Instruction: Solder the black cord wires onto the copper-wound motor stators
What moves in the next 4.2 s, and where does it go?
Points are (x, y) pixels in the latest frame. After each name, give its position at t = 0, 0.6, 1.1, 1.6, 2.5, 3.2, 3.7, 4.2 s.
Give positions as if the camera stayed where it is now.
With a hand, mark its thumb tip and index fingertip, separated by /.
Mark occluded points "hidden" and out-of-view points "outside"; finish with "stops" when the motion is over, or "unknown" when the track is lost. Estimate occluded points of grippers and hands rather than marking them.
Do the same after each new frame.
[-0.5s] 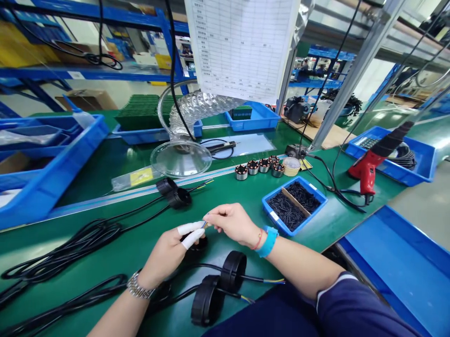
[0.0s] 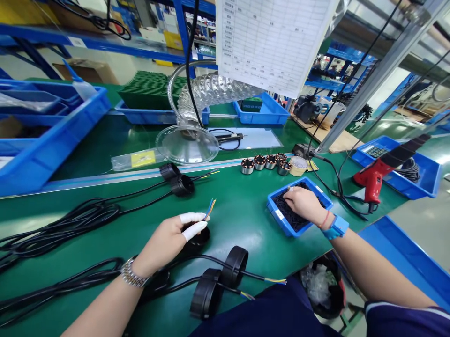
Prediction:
small black heat-shrink sleeve: hidden hidden hidden (230, 197) (215, 199) (210, 203) stops
right hand: (288, 199)/(286, 200) (287, 198)/(287, 200) (286, 197)/(282, 196) (233, 197)/(234, 195) (220, 197)/(220, 194) (214, 206)/(215, 203) (214, 200)/(214, 198) (215, 200)/(215, 199)

